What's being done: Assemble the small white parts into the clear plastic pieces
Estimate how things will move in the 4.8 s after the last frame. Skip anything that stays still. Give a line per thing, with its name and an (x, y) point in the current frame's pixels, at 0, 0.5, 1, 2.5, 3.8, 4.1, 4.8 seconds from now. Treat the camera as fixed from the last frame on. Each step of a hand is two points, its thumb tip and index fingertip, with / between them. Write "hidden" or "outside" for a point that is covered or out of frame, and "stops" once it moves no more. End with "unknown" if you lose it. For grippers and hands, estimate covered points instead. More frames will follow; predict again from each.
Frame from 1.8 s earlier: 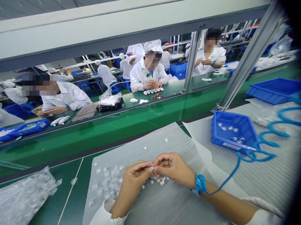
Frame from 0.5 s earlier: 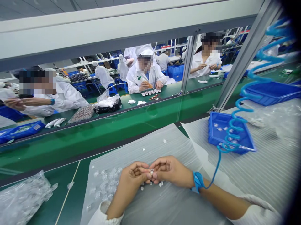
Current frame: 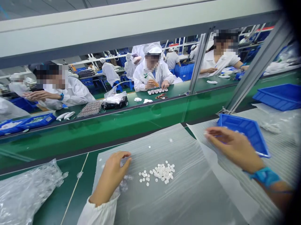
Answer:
clear plastic piece: hidden hidden (147, 157) (154, 164) (153, 169) (153, 166) (157, 174)
small white disc: hidden hidden hidden (157, 164) (154, 168) (154, 166) (158, 174)
left hand: (130, 159)/(131, 155) (130, 160)/(132, 157) (146, 156)/(146, 155) (156, 165)/(155, 159) (155, 172)/(156, 160) (158, 171)/(157, 165) (160, 176)/(159, 171)
right hand: (204, 137)/(204, 133) (203, 141)/(199, 136) (162, 171)/(158, 171) (157, 165)/(155, 163) unknown

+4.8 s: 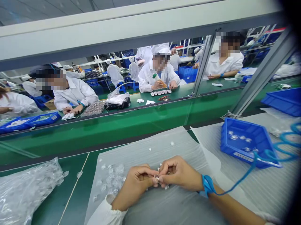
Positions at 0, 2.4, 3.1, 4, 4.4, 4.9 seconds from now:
clear plastic piece: (157, 178) (156, 178) (154, 169) (156, 173) (155, 179) (156, 181)
small white disc: (158, 179) (156, 178) (155, 170) (157, 174) (155, 179) (156, 181)
left hand: (160, 181)/(159, 176) (159, 177)/(159, 176) (156, 171)/(156, 165) (158, 175)/(157, 170) (158, 181)/(157, 177) (160, 183)/(157, 181)
right hand: (159, 183)/(162, 180) (153, 183)/(160, 179) (156, 170)/(156, 170) (157, 177)/(161, 174) (156, 186)/(161, 181) (155, 185)/(161, 182)

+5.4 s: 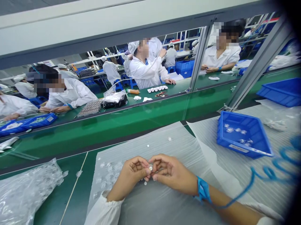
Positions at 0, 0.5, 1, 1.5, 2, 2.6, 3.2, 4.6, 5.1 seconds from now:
clear plastic piece: (150, 168) (162, 155) hidden hidden hidden hidden hidden hidden hidden
small white disc: (150, 168) (162, 155) hidden hidden hidden hidden hidden hidden hidden
clear plastic piece: hidden hidden hidden hidden (134, 152) (147, 158) (151, 162) (154, 164) (154, 167)
small white disc: hidden hidden hidden hidden (159, 157) (157, 159) (155, 162) (155, 165) (155, 168)
left hand: (153, 170)/(150, 168) (147, 163)/(148, 162) unknown
right hand: (153, 178)/(150, 166) (162, 158)/(160, 153) (218, 131)/(215, 122) (159, 175)/(155, 170) (157, 156)/(156, 157) (156, 160)/(155, 158) (154, 163)/(153, 161) (154, 163)/(155, 163) (154, 170)/(156, 167)

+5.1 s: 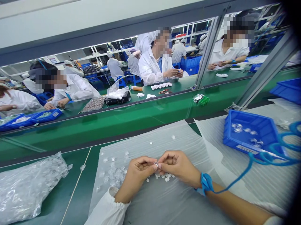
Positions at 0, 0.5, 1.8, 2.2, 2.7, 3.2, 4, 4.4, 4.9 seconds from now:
left hand: (159, 165)/(158, 163) (162, 168)/(159, 168) (130, 153)/(133, 150) (134, 153)/(137, 149) (138, 152)/(139, 146) (137, 153)/(141, 147) (142, 151)/(143, 146) (143, 150)/(143, 149) (145, 159)/(143, 161)
right hand: (157, 167)/(159, 164) (155, 171)/(159, 169) (224, 130)/(222, 124) (172, 138)/(170, 137) (175, 135)/(170, 134) (241, 129)/(245, 125) (156, 166)/(153, 168) (158, 165)/(156, 169) (152, 155)/(151, 152)

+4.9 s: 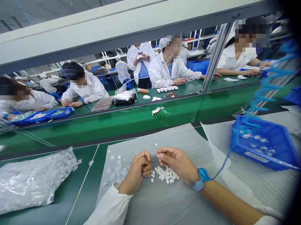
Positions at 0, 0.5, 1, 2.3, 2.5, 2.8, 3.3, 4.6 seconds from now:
small white disc: (158, 154) (159, 144) (160, 144) (164, 137) (169, 145) (165, 155) (163, 157) (163, 157)
left hand: (150, 158)/(149, 161) (196, 197)/(189, 189) (209, 201)/(212, 205) (165, 167)/(171, 168) (156, 154)/(159, 148) (159, 154)/(161, 152) (164, 159)/(163, 154) (163, 159)/(163, 155)
right hand: (158, 155)/(157, 153) (161, 146)/(159, 146) (166, 148)/(159, 147) (165, 138)/(164, 137) (169, 145)/(167, 140) (166, 153)/(163, 153) (164, 157)/(164, 157) (162, 160)/(164, 160)

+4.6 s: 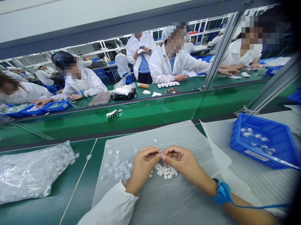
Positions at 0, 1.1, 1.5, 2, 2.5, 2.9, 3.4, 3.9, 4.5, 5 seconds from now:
clear plastic piece: (160, 153) (158, 149) (159, 150) (159, 150) (160, 152) (161, 153) (161, 154) (163, 157) (164, 157) (206, 139)
small white disc: (162, 153) (161, 151) (162, 152) (164, 152) (162, 153) (162, 153) (162, 154) (163, 158) (164, 158) (206, 139)
left hand: (162, 155)/(162, 151) (160, 152)/(158, 148) (161, 153)/(159, 149) (162, 153)/(160, 149) (164, 155)/(161, 151) (163, 154)/(162, 151) (163, 154)/(162, 151) (165, 158)/(166, 155) (164, 157)/(162, 155) (146, 148)/(147, 145)
right hand: (162, 156)/(163, 156) (164, 153)/(162, 151) (163, 153)/(161, 154) (165, 153)/(165, 156) (164, 154)/(162, 156) (164, 154)/(162, 154) (164, 153)/(163, 154) (163, 157)/(166, 158) (163, 159)/(163, 155) (207, 144)/(207, 139)

